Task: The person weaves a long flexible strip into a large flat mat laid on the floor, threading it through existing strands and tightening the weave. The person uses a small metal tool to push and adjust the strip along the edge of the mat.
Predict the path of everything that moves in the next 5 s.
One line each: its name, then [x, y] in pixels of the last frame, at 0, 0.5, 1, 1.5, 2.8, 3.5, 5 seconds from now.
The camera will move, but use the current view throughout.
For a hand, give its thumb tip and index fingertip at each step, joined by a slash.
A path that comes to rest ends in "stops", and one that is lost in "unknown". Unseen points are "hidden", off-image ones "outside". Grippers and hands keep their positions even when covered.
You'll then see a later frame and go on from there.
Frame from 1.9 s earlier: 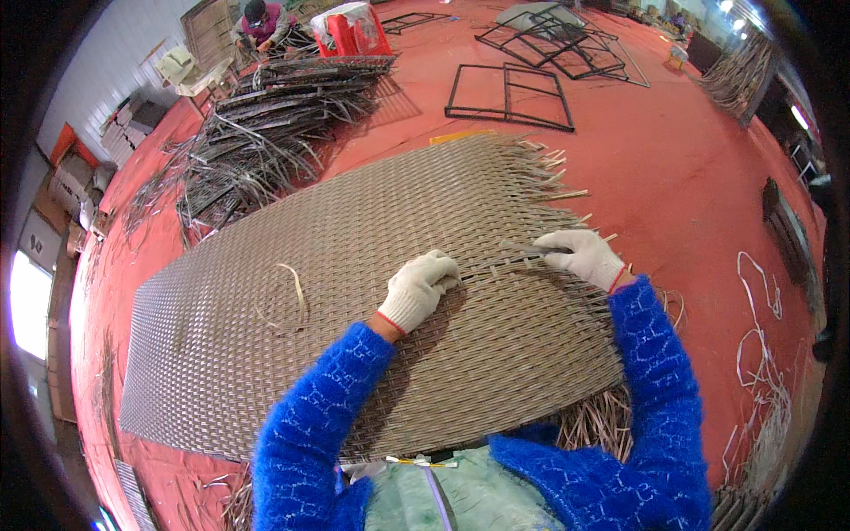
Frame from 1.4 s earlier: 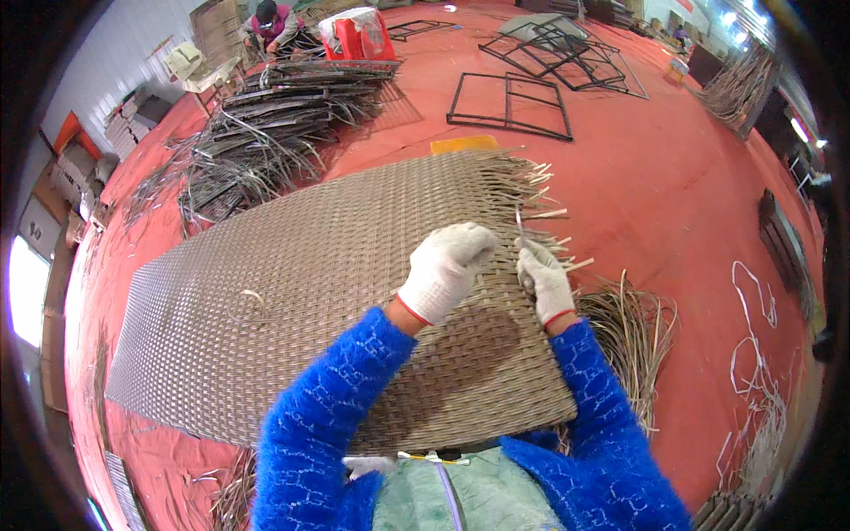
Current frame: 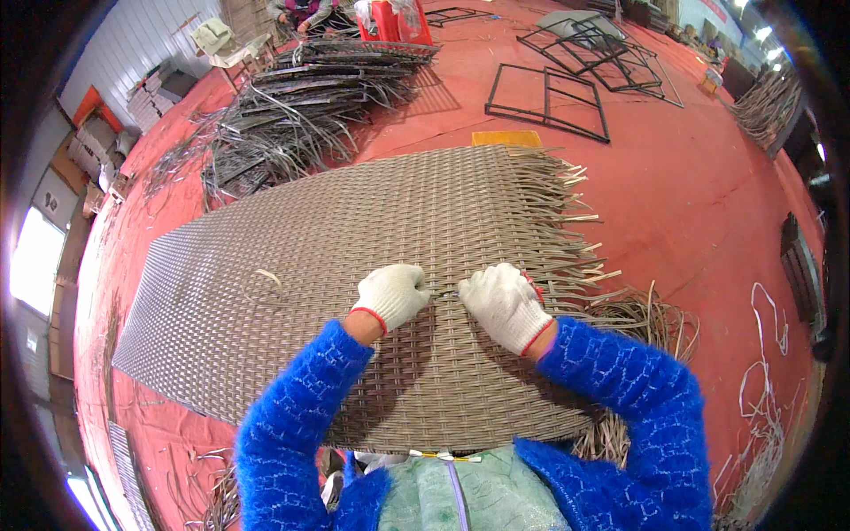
small metal weaving tool: [460, 288] [485, 293] [509, 282] [508, 288] [501, 288] [511, 286] [558, 289]
long flexible tan strip: [433, 292] [464, 290] [486, 278] [489, 285] [468, 286] [472, 284] [565, 269]
left hand: [424, 293]/[415, 292] [457, 291]/[457, 283] [484, 271]/[489, 265] [489, 285]/[492, 277] [462, 284]/[456, 279] [469, 286]/[461, 282] [564, 271]/[568, 266]
right hand: [475, 297]/[478, 295] [497, 300]/[493, 289] [539, 282]/[531, 275] [531, 288]/[531, 286] [521, 291]/[508, 283] [525, 291]/[511, 280] [550, 290]/[553, 279]

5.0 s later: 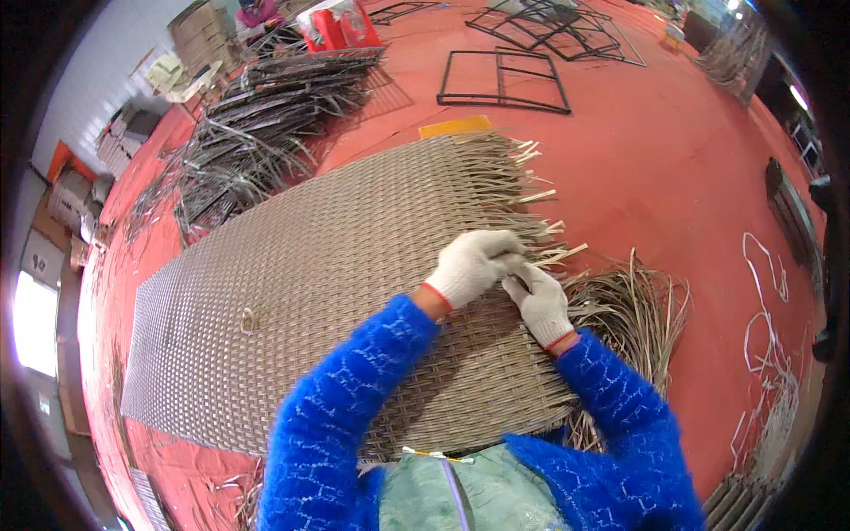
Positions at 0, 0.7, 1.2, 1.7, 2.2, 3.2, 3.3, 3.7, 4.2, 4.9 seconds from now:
small metal weaving tool: [515, 279] [498, 278] [501, 277] [550, 241] [495, 257] [550, 217] [579, 214] [650, 193] [529, 269] [527, 257]
long flexible tan strip: [510, 263] [462, 283] [472, 278] [240, 318] [240, 316] [253, 331] [261, 334] hidden hidden hidden
left hand: [513, 262]/[518, 256] [455, 274]/[442, 273] [469, 279]/[454, 278] [499, 261]/[498, 256] [244, 317]/[248, 313] [261, 334]/[261, 322] [264, 336]/[264, 322] [273, 329]/[275, 319] [285, 330]/[292, 317] [308, 405]/[307, 387]
right hand: [506, 282]/[510, 270] [519, 278]/[513, 271] [525, 275]/[515, 270] [550, 267]/[547, 249] [504, 269]/[510, 262] [540, 227]/[549, 243] [577, 219]/[584, 236] [642, 201]/[646, 200] [538, 278]/[536, 266] [546, 271]/[547, 261]

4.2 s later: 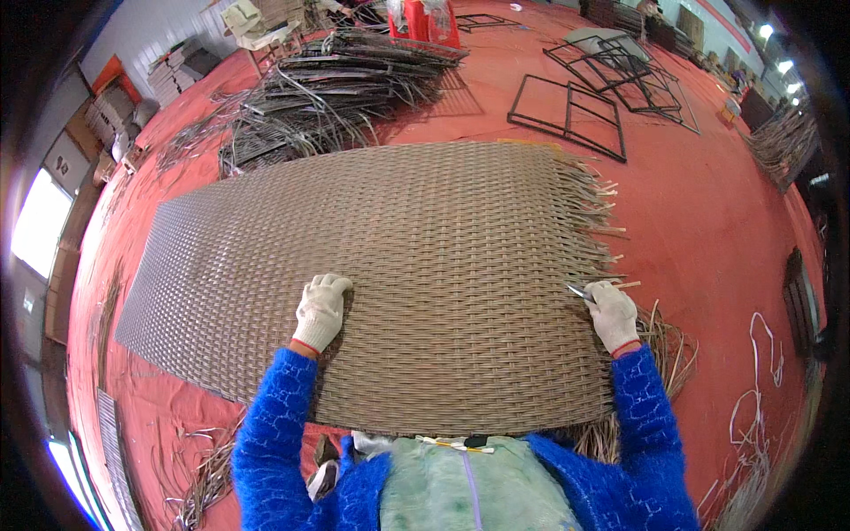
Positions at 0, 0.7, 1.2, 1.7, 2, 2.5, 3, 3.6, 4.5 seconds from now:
large brown woven mat: [385, 281] [385, 281] [385, 281] [385, 281] [385, 281] [369, 286] [368, 255] [322, 258] [298, 296]
small metal weaving tool: [582, 293] [581, 283] [583, 284] [586, 290] [584, 290] [585, 289] [551, 277] [386, 311] [562, 278]
left hand: [338, 296]/[348, 285] [359, 375]/[363, 357] [476, 356]/[488, 318] [542, 339]/[549, 301] [503, 365]/[514, 330] [238, 391]/[239, 388] [212, 327]/[229, 335] [254, 367]/[261, 359] [201, 395]/[214, 392]
right hand: [588, 303]/[588, 293] [594, 299]/[597, 290] [594, 302]/[598, 294] [591, 303]/[596, 298] [592, 305]/[598, 301] [593, 306]/[598, 301] [567, 296]/[569, 295] [397, 323]/[406, 321] [560, 299]/[557, 301]

